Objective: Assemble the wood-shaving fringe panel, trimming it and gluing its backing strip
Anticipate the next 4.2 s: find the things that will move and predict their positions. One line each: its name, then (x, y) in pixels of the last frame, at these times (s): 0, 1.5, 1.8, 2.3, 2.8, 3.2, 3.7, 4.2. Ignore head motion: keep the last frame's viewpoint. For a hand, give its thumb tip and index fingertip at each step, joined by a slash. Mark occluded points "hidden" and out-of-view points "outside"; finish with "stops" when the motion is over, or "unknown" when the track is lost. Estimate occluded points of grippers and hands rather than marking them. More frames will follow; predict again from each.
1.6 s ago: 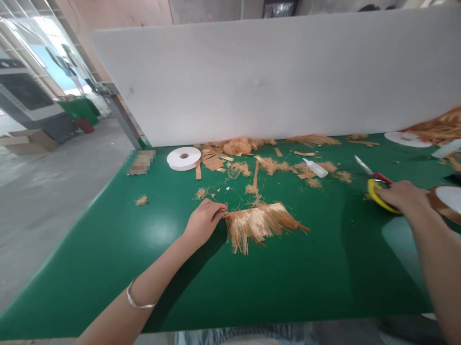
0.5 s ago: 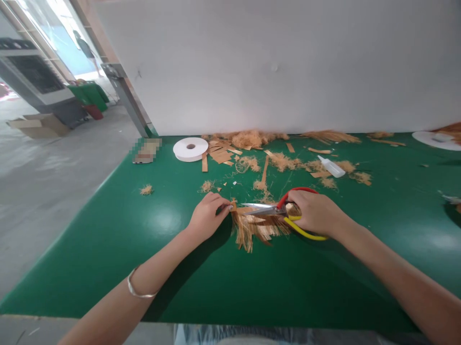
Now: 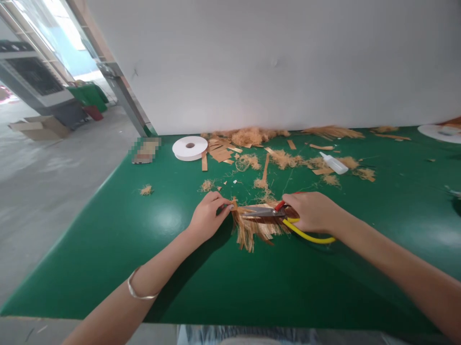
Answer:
scissors with red and yellow handles: (281, 215) (266, 212) (266, 213) (266, 213) (266, 213) (266, 214) (266, 213) (267, 208)
right hand: (295, 217)/(289, 210) (270, 215)/(270, 208) (268, 216)/(269, 211) (270, 216)/(270, 210) (270, 216)/(270, 209) (271, 215)/(271, 209) (270, 215)/(271, 209) (265, 219)/(276, 204)

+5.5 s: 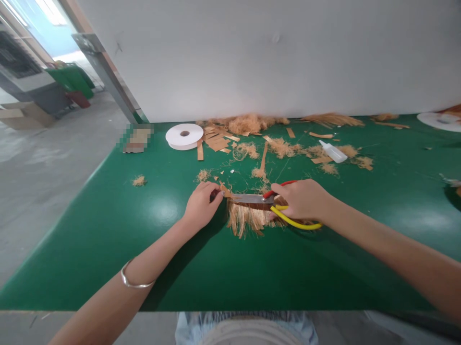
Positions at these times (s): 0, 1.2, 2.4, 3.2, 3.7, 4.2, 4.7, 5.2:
scissors with red and yellow handles: (272, 201) (262, 196) (269, 189) (273, 183) (248, 187) (257, 183) (271, 185) (268, 198)
short wood-shaving offcut: (226, 193) (224, 195) hidden (196, 189) stops
left hand: (220, 192)/(221, 195) (218, 199)/(220, 202) (201, 188)/(205, 193) (235, 201)/(227, 198) (236, 204)/(232, 196) (240, 200)/(239, 201) (238, 196)/(238, 194) (236, 194)/(238, 192)
right hand: (273, 208)/(278, 195) (267, 199)/(270, 190) (266, 197)/(275, 186) (278, 189)/(282, 185) (241, 196)/(251, 188) (246, 193)/(255, 186) (265, 198)/(273, 183) (268, 199)/(276, 195)

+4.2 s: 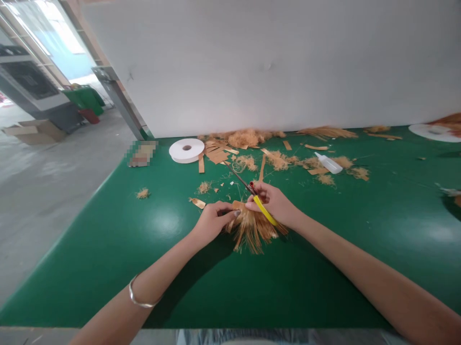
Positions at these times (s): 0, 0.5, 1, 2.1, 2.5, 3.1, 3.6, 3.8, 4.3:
scissors with red and yellow handles: (256, 196) (270, 198) (267, 210) (266, 210) (266, 209) (267, 210) (267, 210) (266, 210) (272, 198)
left hand: (240, 212)/(240, 213) (238, 208)/(238, 207) (236, 207)/(238, 205) (239, 207)/(239, 203) (239, 206)/(240, 205) (240, 206)/(241, 206) (239, 206)/(241, 206) stops
right hand: (245, 205)/(254, 198) (264, 210)/(271, 195) (267, 212)/(275, 207) (271, 209)/(276, 207) (271, 209)/(277, 209) (274, 207)/(279, 210) (273, 208)/(280, 211) (272, 208)/(280, 213) (277, 202)/(277, 198)

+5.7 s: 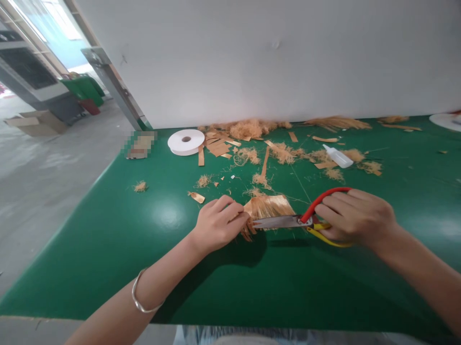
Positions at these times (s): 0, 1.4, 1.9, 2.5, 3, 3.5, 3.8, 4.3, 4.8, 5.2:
scissors with red and yellow handles: (306, 221) (295, 214) (293, 217) (296, 214) (307, 177) (333, 175) (347, 174) (357, 175) stops
wood-shaving fringe panel: (265, 211) (264, 211) (264, 212) (263, 213) (256, 215) stops
tan backing strip: hidden hidden hidden hidden hidden hidden hidden hidden (266, 128) (274, 118)
left hand: (247, 214)/(246, 216) (247, 216)/(245, 218) (247, 218)/(245, 218) (242, 214)/(244, 216) (219, 202)/(219, 187) (211, 201)/(219, 200) (223, 204)/(221, 201) (220, 203)/(219, 198) (215, 202)/(217, 200) (216, 200)/(220, 198)
right hand: (311, 212)/(326, 215) (301, 202)/(317, 205) (299, 205)/(311, 207) (302, 202)/(312, 205) (312, 180)/(324, 182) unknown

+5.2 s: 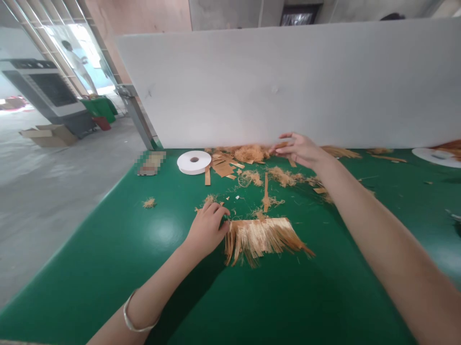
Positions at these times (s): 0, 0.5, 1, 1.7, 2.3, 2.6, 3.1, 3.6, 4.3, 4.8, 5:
tan backing strip: (278, 149) (248, 219) (245, 218) (251, 225) (251, 232) stops
left hand: (226, 220)/(229, 217) (253, 232)/(255, 232) (248, 227)/(248, 239) (256, 235)/(246, 242) (262, 241)/(253, 250) (255, 234)/(246, 249) (252, 233)/(245, 248) stops
right hand: (277, 151)/(281, 140) (250, 211)/(253, 213) (291, 186)/(285, 186) (272, 202)/(273, 211) (257, 228)/(258, 235) (260, 223)/(263, 229) (271, 212)/(264, 207) (262, 224)/(265, 232) (264, 220)/(262, 225) (278, 201)/(283, 208) (281, 208)/(284, 210)

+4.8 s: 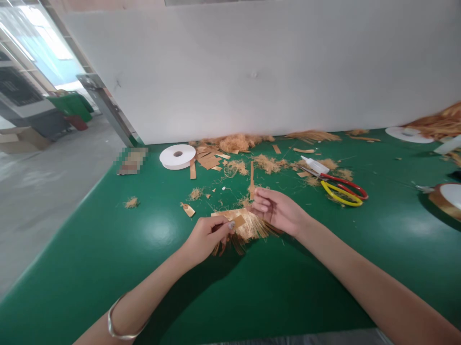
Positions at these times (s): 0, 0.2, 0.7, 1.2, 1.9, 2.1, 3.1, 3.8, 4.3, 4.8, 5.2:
white glue bottle: (316, 166) (316, 166) (316, 166) (316, 166) (316, 166) (316, 166) (316, 166) (313, 164) (342, 139) (233, 185) (221, 197)
tan backing strip: (236, 222) (235, 222) (234, 219) (233, 218) (231, 221) (224, 219) (200, 200) (195, 195) (202, 200) (203, 222) (195, 209)
left hand: (234, 223)/(230, 237) (234, 222)/(229, 236) (232, 219)/(229, 234) (231, 218)/(229, 232) (232, 221)/(226, 234) (227, 217)/(223, 221) (197, 199)/(196, 193) (200, 196)/(188, 194) (206, 199)/(196, 203) (200, 222)/(194, 218) (191, 214)/(187, 210)
right hand: (257, 189)/(263, 196) (260, 196)/(264, 198) (278, 173)/(276, 158) (262, 192)/(264, 168) (236, 209)/(225, 205) (228, 221)/(233, 230) (254, 189)/(243, 202) (312, 168)/(322, 165) (341, 131)/(344, 131) (233, 167)/(229, 173) (220, 189)/(221, 192)

